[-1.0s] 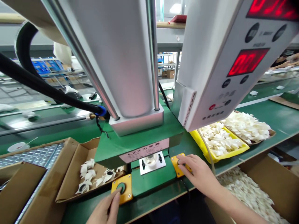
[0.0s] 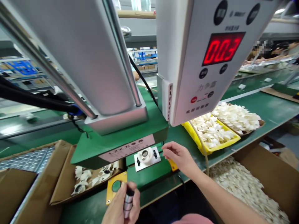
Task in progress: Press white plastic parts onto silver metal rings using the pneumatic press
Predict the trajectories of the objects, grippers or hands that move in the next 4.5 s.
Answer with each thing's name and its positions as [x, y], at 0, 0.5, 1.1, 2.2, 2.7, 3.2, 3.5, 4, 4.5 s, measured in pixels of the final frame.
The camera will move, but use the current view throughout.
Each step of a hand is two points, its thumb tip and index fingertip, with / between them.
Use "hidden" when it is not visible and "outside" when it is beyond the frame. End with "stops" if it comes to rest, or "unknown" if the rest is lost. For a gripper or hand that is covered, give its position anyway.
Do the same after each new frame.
stack of silver metal rings: [128, 200] [126, 208] [126, 212] [127, 212] [133, 170] [140, 152] [134, 167] [125, 193] [117, 214]
white plastic part: [145, 154] [142, 156] hidden [154, 151] [198, 155] hidden hidden hidden hidden
white plastic part: hidden hidden hidden hidden hidden hidden [210, 120] [178, 142] [145, 155]
left hand: [127, 181]/[135, 185] [125, 187]/[133, 184] [125, 189]/[132, 186] [126, 190]/[133, 186] [134, 160]/[137, 154] [138, 139]/[138, 140] [134, 150]/[140, 156] [124, 181]/[127, 175] [111, 198]/[124, 197]
right hand: [165, 150]/[162, 150] [145, 155]/[148, 159] [144, 156]/[144, 158] [155, 147]/[155, 149] [190, 142]/[190, 143] [218, 119]/[217, 119] [211, 121]/[211, 118] [185, 139]/[180, 134] [153, 155]/[148, 152]

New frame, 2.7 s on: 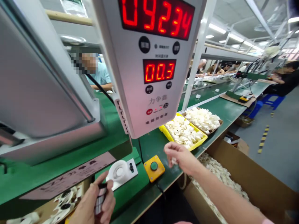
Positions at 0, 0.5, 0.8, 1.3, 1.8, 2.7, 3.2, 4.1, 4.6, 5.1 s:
stack of silver metal rings: [100, 198] [109, 172] [100, 193] outside outside hidden hidden hidden hidden hidden
white plastic part: hidden hidden [183, 125] [154, 151] [119, 174] [119, 175] [119, 175] [70, 192] hidden hidden
left hand: [101, 184]/[107, 175] [107, 157]/[107, 159] [101, 172]/[108, 178] [85, 217]/[91, 207] outside outside outside unknown
right hand: [165, 150]/[165, 151] [190, 124]/[189, 124] [184, 125]/[184, 123] [160, 148]/[156, 143] [127, 172]/[122, 169] [160, 176]/[154, 169] [154, 178]/[149, 171] [44, 190]/[46, 189] [134, 183]/[131, 178] [192, 135]/[190, 133]

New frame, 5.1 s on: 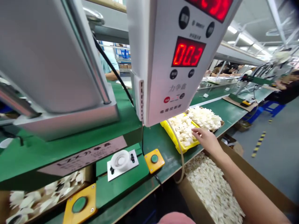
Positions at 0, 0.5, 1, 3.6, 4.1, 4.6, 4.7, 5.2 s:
stack of silver metal rings: hidden [114, 178] [114, 160] hidden hidden [101, 169] hidden hidden
white plastic part: hidden hidden [164, 139] [120, 165] [116, 160] hidden hidden hidden
right hand: [193, 133]/[192, 131] [183, 129]/[181, 127] [168, 134]/[165, 136] [145, 169]/[145, 159] [116, 158]/[114, 156] [181, 131]/[184, 132] [181, 134]/[184, 134] [156, 148]/[157, 144]

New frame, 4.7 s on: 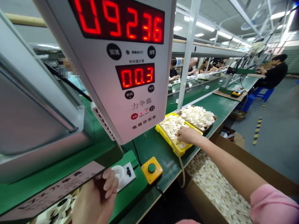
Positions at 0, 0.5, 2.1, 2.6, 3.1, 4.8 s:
white plastic part: hidden [145, 157] [115, 175] [115, 175] [113, 173] hidden
left hand: [106, 166]/[101, 178] [90, 176]/[99, 169] unknown
right hand: [177, 137]/[179, 137] [149, 159]/[150, 154] [151, 172]/[147, 167] [150, 176]/[147, 173] [90, 188]/[91, 169] [175, 128]/[172, 127]

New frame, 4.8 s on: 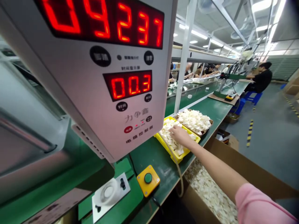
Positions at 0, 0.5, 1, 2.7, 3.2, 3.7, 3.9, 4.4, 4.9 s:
right hand: [172, 133]/[170, 132] [175, 139]/[174, 137] [114, 194]/[107, 190] unknown

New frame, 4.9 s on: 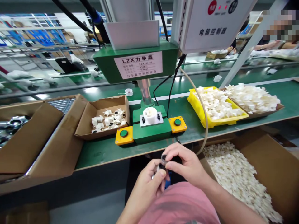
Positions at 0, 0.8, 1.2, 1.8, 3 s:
handful of silver metal rings: [162, 167] [150, 165] [149, 161] [153, 162] [157, 158]
left hand: [164, 168]/[166, 168] [149, 155]/[156, 153] [146, 154]/[152, 151] [146, 156]/[152, 154] [148, 158]/[152, 152]
right hand: [168, 166]/[168, 163] [169, 160]/[165, 155] [152, 173]/[148, 165] [158, 172]/[154, 167] [162, 162]/[160, 156]

